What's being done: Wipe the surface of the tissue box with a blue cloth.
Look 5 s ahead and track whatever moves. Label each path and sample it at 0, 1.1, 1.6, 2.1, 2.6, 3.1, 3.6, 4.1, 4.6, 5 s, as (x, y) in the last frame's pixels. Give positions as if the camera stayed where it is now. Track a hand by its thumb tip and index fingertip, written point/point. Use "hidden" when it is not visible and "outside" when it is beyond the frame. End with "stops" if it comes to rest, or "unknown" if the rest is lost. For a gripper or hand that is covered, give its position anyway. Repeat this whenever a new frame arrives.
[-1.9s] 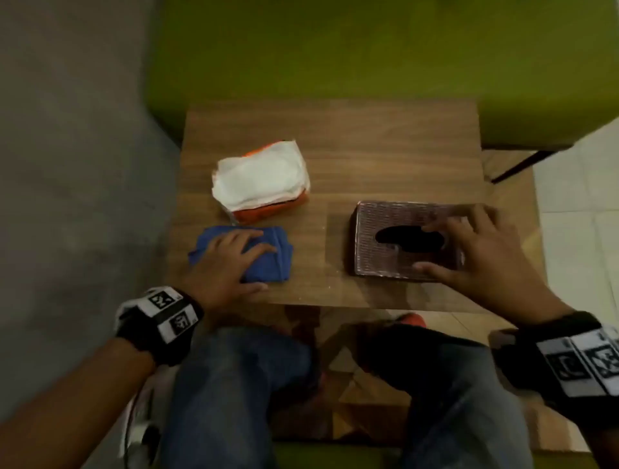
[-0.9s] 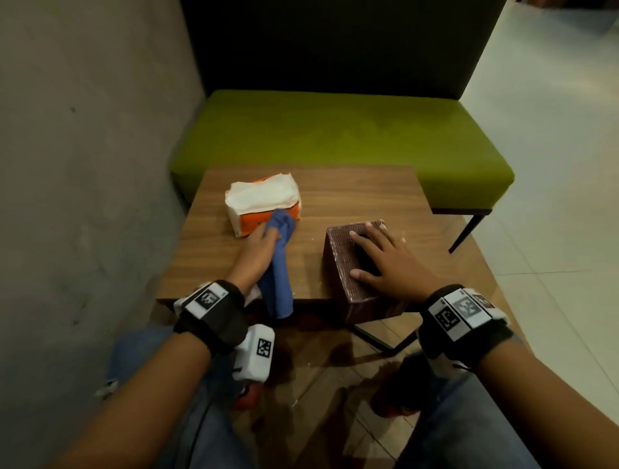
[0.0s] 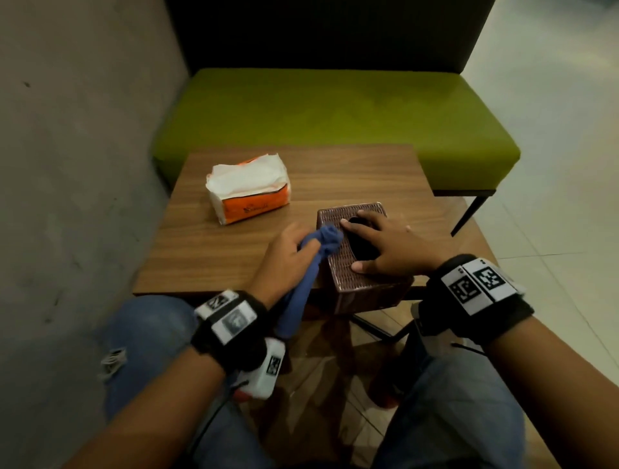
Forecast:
blue cloth: (309, 266) (307, 298) (309, 295) (279, 265) (286, 274) (310, 286) (323, 294) (292, 263) (258, 258) (301, 273)
brown woven tissue box: (360, 255) (357, 255) (357, 255) (340, 258) (345, 251) (341, 249) (341, 247) (341, 245) (340, 259) (332, 253)
left hand: (314, 240)/(312, 251) (307, 278)/(312, 287) (310, 276)/(318, 276) (282, 238)/(275, 226) (291, 261)/(293, 252) (318, 295)/(322, 269) (322, 313)/(336, 283) (297, 251)/(299, 245) (268, 235)/(263, 233) (305, 275)/(309, 256)
right hand: (349, 264)/(341, 218) (342, 259)/(343, 215) (341, 260)/(344, 216) (328, 248)/(332, 209) (332, 256)/(322, 226) (331, 253)/(323, 223) (329, 252)/(322, 221) (319, 242)/(323, 214) (342, 261)/(339, 225) (333, 250)/(338, 215)

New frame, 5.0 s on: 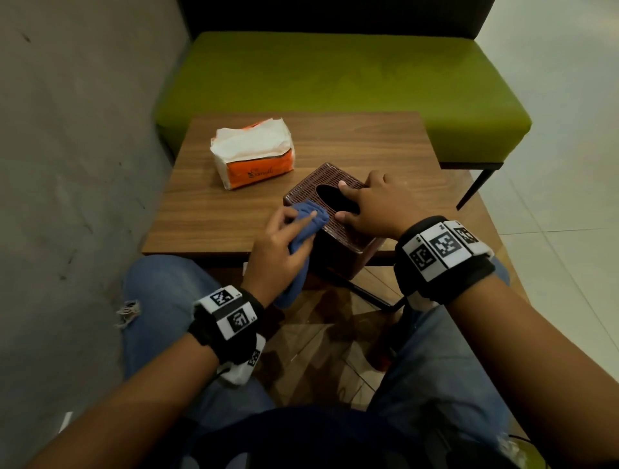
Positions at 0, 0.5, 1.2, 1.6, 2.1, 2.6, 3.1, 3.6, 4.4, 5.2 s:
blue cloth: (304, 232) (282, 220) (337, 252) (282, 203) (287, 233) (310, 258) (315, 202) (320, 215) (338, 231) (298, 218)
brown woven tissue box: (335, 215) (335, 214) (333, 209) (324, 215) (325, 203) (325, 201) (333, 214) (319, 200) (316, 199) (314, 205)
left hand: (308, 234)/(312, 216) (288, 213)/(291, 206) (332, 265)/(345, 239) (288, 186)/(294, 177) (290, 228)/(289, 221) (315, 265)/(322, 252) (315, 217)/(322, 196) (315, 222)/(328, 207) (317, 246)/(345, 231) (278, 228)/(299, 214)
right hand: (336, 211)/(341, 178) (336, 212)/(340, 177) (335, 211)/(340, 177) (329, 231)/(348, 197) (314, 210)/(312, 183) (320, 209)/(309, 186) (353, 212)/(337, 162) (305, 249)/(354, 176) (320, 252)/(359, 178) (321, 250)/(352, 175)

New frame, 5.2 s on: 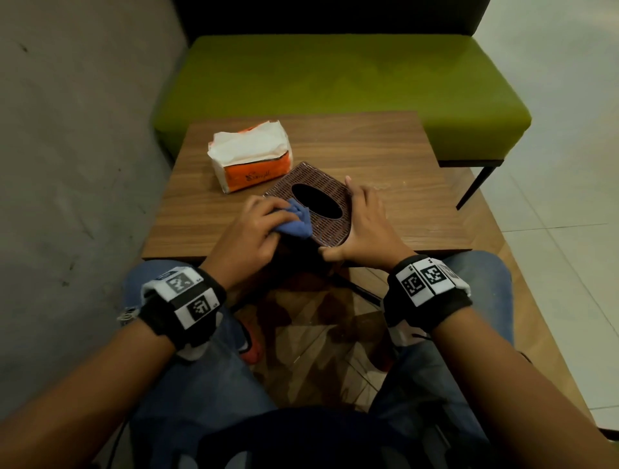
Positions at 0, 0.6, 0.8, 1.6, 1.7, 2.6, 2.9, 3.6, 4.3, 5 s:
blue cloth: (295, 220) (316, 231) (267, 193) (275, 211) (276, 207) (309, 215) (300, 204) (298, 210) (317, 217) (287, 198)
brown woven tissue box: (311, 208) (307, 204) (309, 208) (324, 207) (321, 207) (327, 207) (328, 209) (319, 196) (305, 190) (311, 200)
left hand: (276, 232)/(297, 217) (296, 241)/(318, 232) (248, 204)/(266, 190) (256, 225)/(273, 210) (257, 218)/(276, 206) (287, 227)/(309, 211) (279, 220)/(303, 201) (281, 228)/(298, 204) (295, 229)/(318, 211) (262, 216)/(285, 197)
right hand: (319, 253)/(349, 177) (321, 254)/(349, 174) (325, 248)/(349, 171) (306, 232)/(336, 168) (306, 234)/(333, 170) (308, 229)/(331, 169) (317, 238)/(330, 171) (351, 196)/(356, 184) (324, 181)/(330, 164) (319, 184)/(324, 164)

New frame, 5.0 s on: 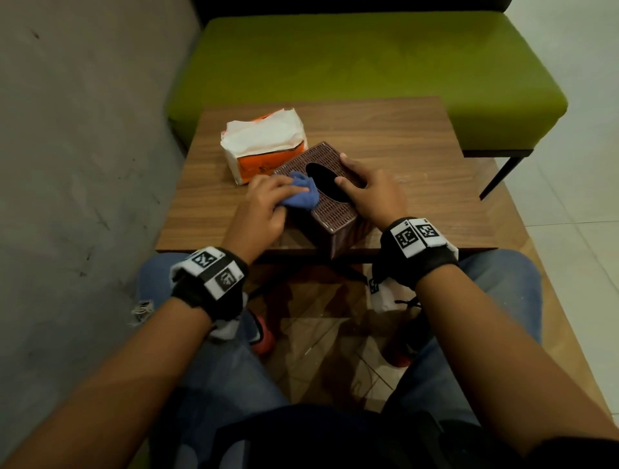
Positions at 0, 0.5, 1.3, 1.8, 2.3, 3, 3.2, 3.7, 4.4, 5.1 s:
blue cloth: (302, 191) (295, 180) (316, 152) (336, 198) (353, 202) (362, 208) (294, 166) (275, 230) (286, 210) (379, 203)
brown woven tissue box: (327, 193) (328, 195) (329, 202) (316, 194) (319, 186) (316, 188) (326, 200) (342, 175) (330, 206) (315, 185)
left hand: (276, 210)/(300, 191) (278, 200)/(298, 181) (302, 160)/(315, 148) (323, 222)/(334, 196) (338, 223)/(354, 200) (341, 226)/(359, 203) (287, 181)/(291, 168) (283, 172)/(297, 195) (293, 241)/(302, 160) (390, 207)/(385, 196)
right hand: (336, 177)/(341, 155) (339, 177)/(342, 154) (334, 183)/(334, 159) (332, 183)/(334, 157) (324, 246)/(373, 192) (320, 248)/(366, 194) (317, 249)/(372, 197) (327, 226)/(376, 174) (410, 164)/(368, 189) (373, 191)/(348, 200)

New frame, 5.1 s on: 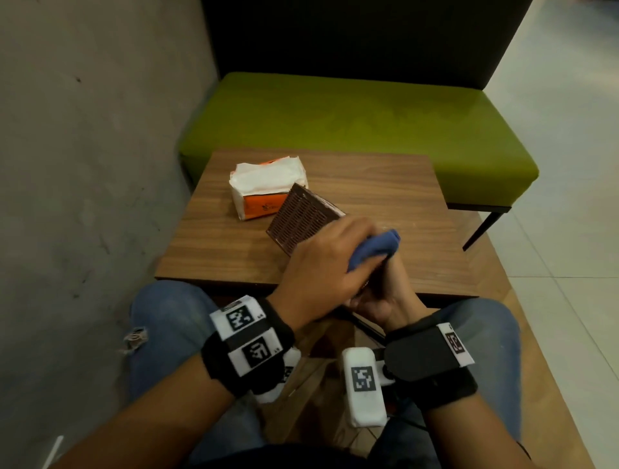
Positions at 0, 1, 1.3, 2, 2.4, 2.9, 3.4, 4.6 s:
blue cloth: (372, 250) (290, 208) (318, 222) (280, 259) (311, 236) (347, 259) (347, 242) (275, 242)
brown woven tissue box: (315, 228) (333, 247) (341, 248) (349, 237) (355, 220) (343, 222) (349, 234) (343, 258)
left hand: (381, 254)/(377, 244) (303, 203)/(295, 204) (332, 220)/(309, 216) (306, 246)/(294, 204) (319, 222)/(308, 206) (357, 254)/(353, 228) (366, 241)/(338, 240) (299, 221)/(303, 213)
right hand: (366, 237)/(344, 243) (371, 229)/(340, 242) (372, 229)/(342, 244) (401, 197)/(368, 208) (417, 198)/(396, 202) (377, 222)/(354, 234) (376, 218)/(353, 233) (379, 230)/(354, 241)

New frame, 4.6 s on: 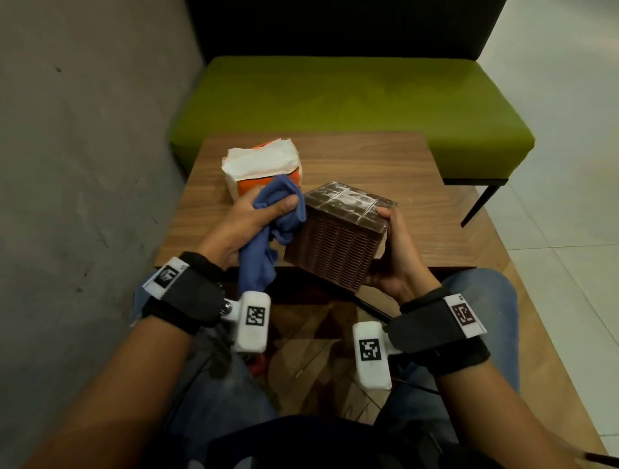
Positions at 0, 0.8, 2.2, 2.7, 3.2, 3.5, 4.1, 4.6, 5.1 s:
blue cloth: (270, 222) (306, 221) (266, 197) (236, 235) (251, 254) (268, 253) (324, 185) (311, 168) (342, 208)
brown woven tissue box: (339, 235) (352, 218) (330, 220) (330, 231) (314, 223) (331, 209) (329, 219) (325, 211) (330, 214)
left hand: (293, 200)/(296, 192) (327, 215)/(314, 206) (295, 192)/(258, 194) (251, 182)/(257, 203) (274, 198)/(283, 207) (291, 191)/(306, 201) (331, 182)/(317, 173) (322, 162)/(321, 150) (347, 210)/(355, 197)
right hand: (374, 205)/(350, 218) (398, 193)/(357, 199) (374, 194)/(342, 207) (376, 196)/(346, 217) (364, 197)/(398, 164) (290, 258)/(315, 193) (315, 247)/(352, 187) (306, 250)/(357, 185) (306, 248)/(345, 191)

